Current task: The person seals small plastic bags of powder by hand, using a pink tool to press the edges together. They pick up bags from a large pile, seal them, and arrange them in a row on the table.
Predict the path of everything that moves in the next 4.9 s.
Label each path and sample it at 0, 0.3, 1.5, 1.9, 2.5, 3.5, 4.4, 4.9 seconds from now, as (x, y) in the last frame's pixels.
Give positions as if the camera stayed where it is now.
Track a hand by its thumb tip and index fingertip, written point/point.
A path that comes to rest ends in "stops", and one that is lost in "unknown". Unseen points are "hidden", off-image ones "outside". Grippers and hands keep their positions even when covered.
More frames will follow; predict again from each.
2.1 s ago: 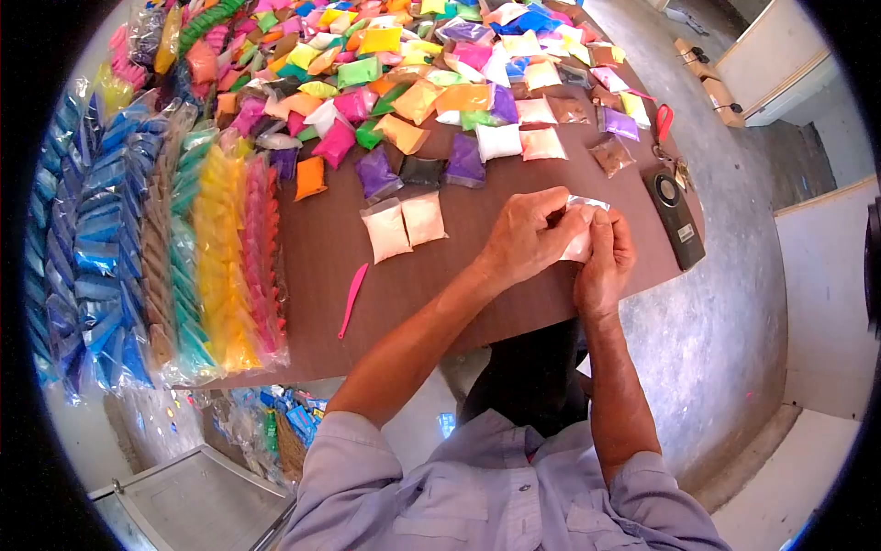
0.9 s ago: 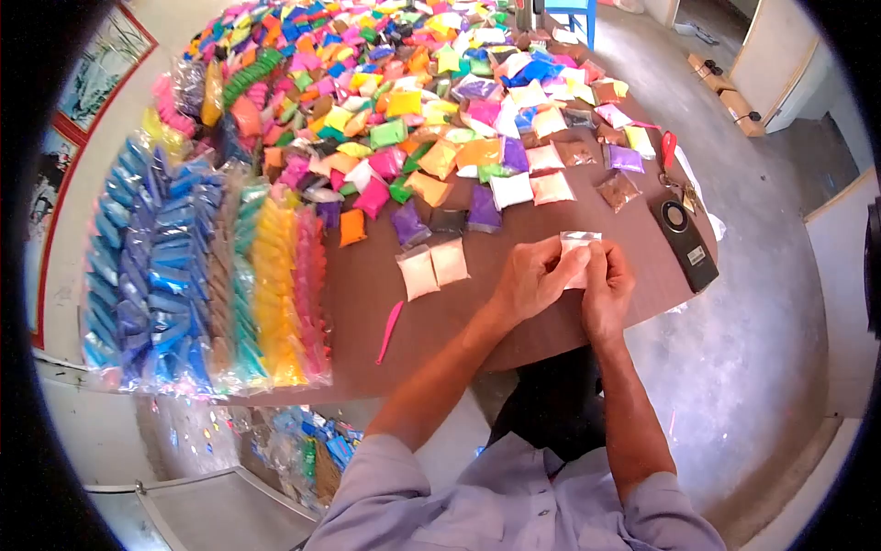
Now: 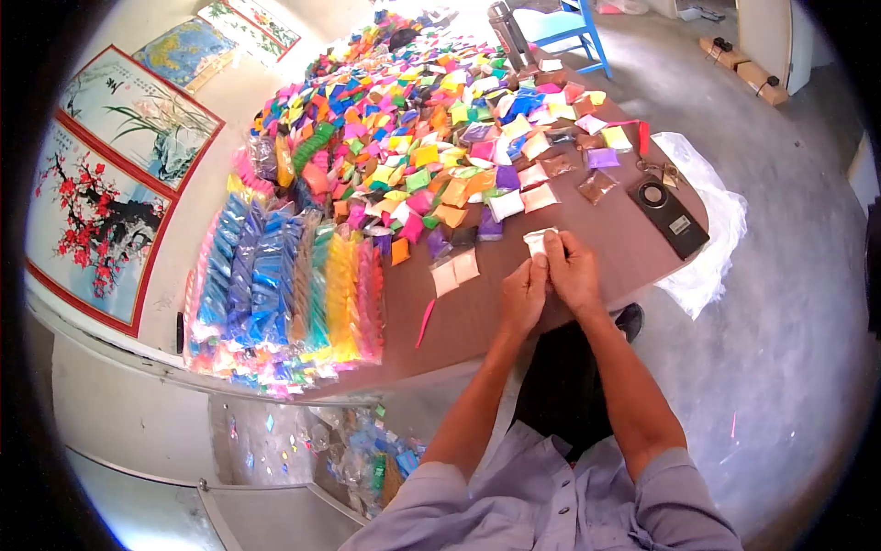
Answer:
small peach powder bag: (541, 248) (541, 245) (536, 261) (535, 265) (532, 259) (534, 245) (535, 257) (535, 263)
left hand: (539, 255)/(546, 276) (533, 251)/(544, 272) (527, 250)/(531, 270) (526, 253)/(531, 266) (529, 252)/(534, 271) (533, 254)/(538, 271) (527, 249)/(534, 262) (523, 250)/(529, 262)

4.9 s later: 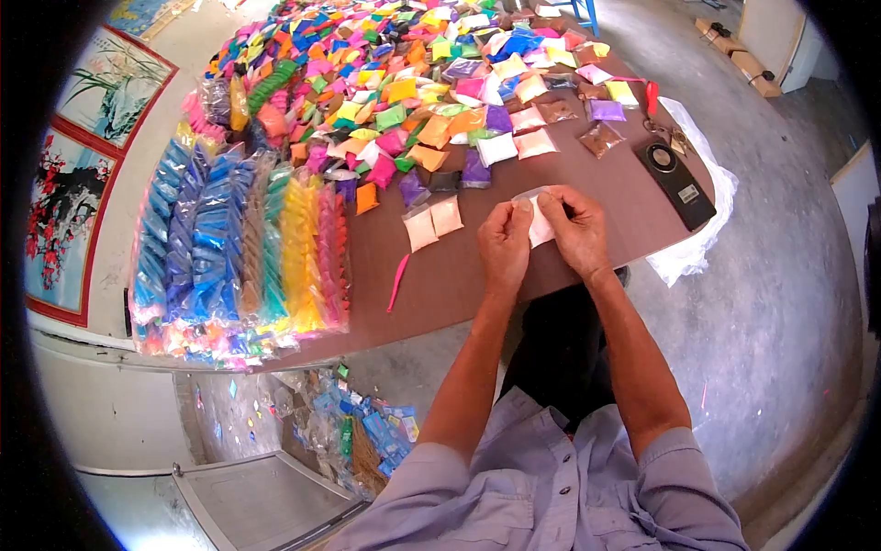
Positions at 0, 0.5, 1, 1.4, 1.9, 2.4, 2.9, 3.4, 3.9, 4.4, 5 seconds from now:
left hand: (522, 201)/(527, 216) (532, 203)/(532, 221) (532, 204)/(533, 226) (531, 210)/(528, 226) (533, 212)/(535, 215) (520, 209)/(525, 217) (521, 211)/(525, 212) (515, 206)/(523, 208) (523, 213)/(527, 218) (535, 219)/(536, 215) (405, 281)/(391, 275)
right hand: (544, 195)/(538, 198) (546, 194)/(542, 201) (547, 194)/(539, 200) (542, 189)/(534, 196) (542, 188)/(536, 194) (534, 200)/(529, 198) (532, 206)/(530, 205) (543, 202)/(542, 203) (538, 199)/(537, 196) (540, 193)/(536, 193) (538, 218)/(543, 207)

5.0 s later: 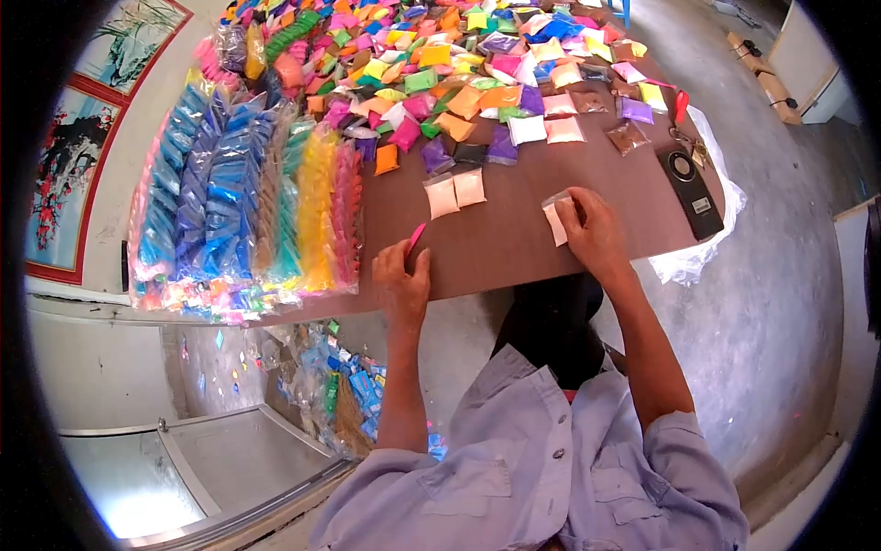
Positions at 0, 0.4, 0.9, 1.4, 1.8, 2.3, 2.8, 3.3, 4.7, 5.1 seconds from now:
small peach powder bag: (559, 219) (573, 217) (576, 215) (578, 213) stops
pink plastic tool: (410, 248) (404, 255) (516, 247) (546, 231) (545, 210) (564, 209) (567, 204) (562, 190) (549, 204) (541, 197)
left hand: (423, 248)/(410, 241) (406, 247)/(402, 247) (522, 233)/(518, 234) (562, 221)/(555, 219) (559, 199)/(551, 199) (581, 197)/(573, 196) (585, 197)/(573, 195) (581, 182)/(569, 181) (564, 198)/(557, 199) (557, 191)/(551, 190)
right hand: (561, 205)/(567, 194) (585, 227)/(592, 208) (586, 231)/(590, 217) (587, 231)/(591, 217) (589, 229)/(590, 215) (590, 229)/(591, 215) stops

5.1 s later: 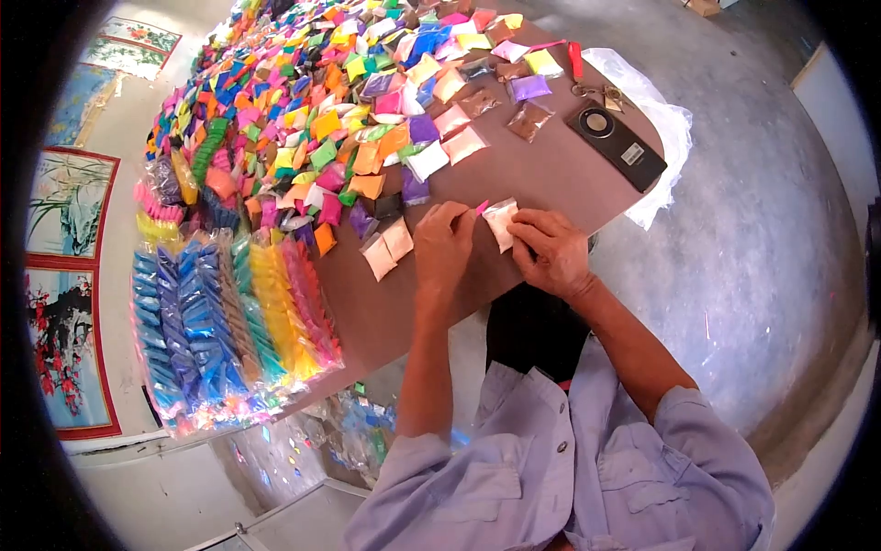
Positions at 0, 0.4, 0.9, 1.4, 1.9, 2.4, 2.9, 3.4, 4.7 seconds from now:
small peach powder bag: (502, 225) (507, 227) (504, 226) (502, 226) (506, 229) (500, 234) (498, 233) (498, 233) (515, 251)
pink plastic tool: (465, 220) (493, 218) (484, 231) (483, 239) (487, 251) (486, 250) (485, 253) (481, 255) (489, 253)
left hand: (471, 213)/(466, 214) (500, 207)/(493, 205) (490, 223)/(482, 224) (486, 230)/(478, 231) (489, 243)/(482, 247) (485, 242)/(478, 248) (484, 246)/(478, 252) (480, 248)/(474, 256) (498, 246)/(491, 251)
right hand: (519, 240)/(515, 226) (521, 242)/(515, 227) (519, 240)/(515, 228) (518, 240)/(513, 228) (519, 222)/(511, 209) (511, 233)/(509, 221) (511, 229)/(511, 224) (510, 231)/(517, 229) (526, 243)/(534, 240)

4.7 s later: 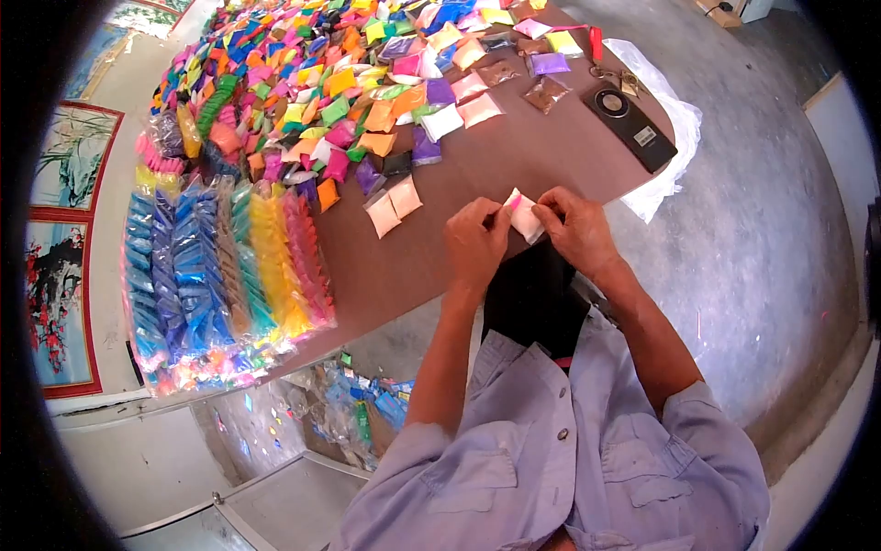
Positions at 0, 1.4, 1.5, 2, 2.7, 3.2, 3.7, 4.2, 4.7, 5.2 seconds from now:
small peach powder bag: (524, 215) (523, 214) (523, 214) (524, 212) (524, 212) (526, 211) (489, 213) (458, 184) (432, 183) (423, 187)
pink plastic tool: (498, 215) (502, 230) (489, 225) (483, 227) (496, 203) (421, 262) (378, 270) stops
left hand: (507, 209)/(499, 213) (506, 220)/(498, 223) (496, 218)/(489, 222) (492, 220)/(485, 226) (506, 189)/(496, 194) (423, 257)/(420, 259) (376, 266)/(373, 267) stops
right hand: (536, 208)/(544, 207) (540, 206)/(544, 206) (541, 206)/(545, 207) (540, 205)/(546, 206) (541, 206)/(547, 207) (544, 200)/(534, 198) (493, 214)/(490, 201) (452, 165)/(458, 163) (428, 171)/(432, 157) (409, 218)/(396, 197)

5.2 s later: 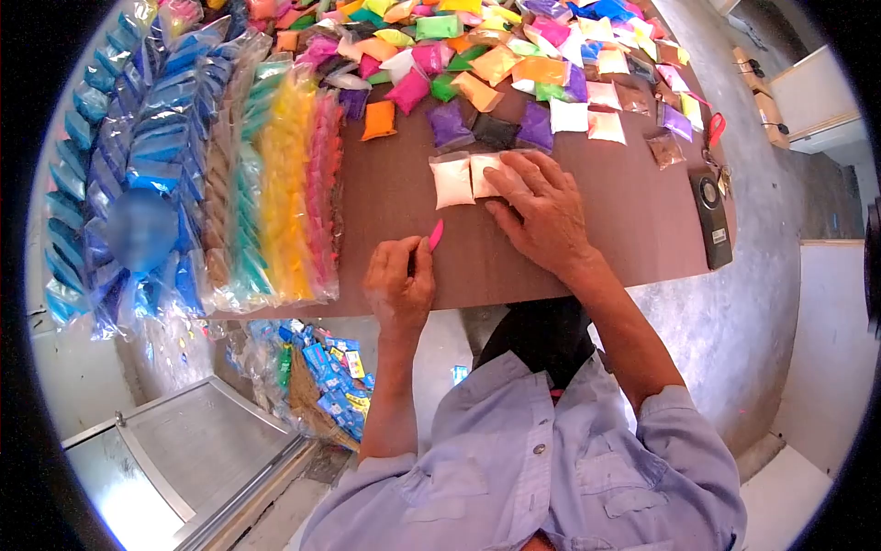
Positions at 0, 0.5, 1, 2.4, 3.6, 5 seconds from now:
small peach powder bag: (611, 62) (611, 62) (611, 62) (602, 44) (584, 215) (595, 214)
left hand: (422, 243)/(417, 243) (424, 242)/(418, 241) (425, 241)/(419, 242) (423, 242)/(420, 242) (564, 251)/(552, 243) (615, 229)/(591, 237)
right hand: (495, 206)/(495, 175) (505, 212)/(511, 176) (506, 213)/(519, 170) (616, 43)/(620, 42) (608, 215)/(609, 206) (623, 209)/(616, 212)

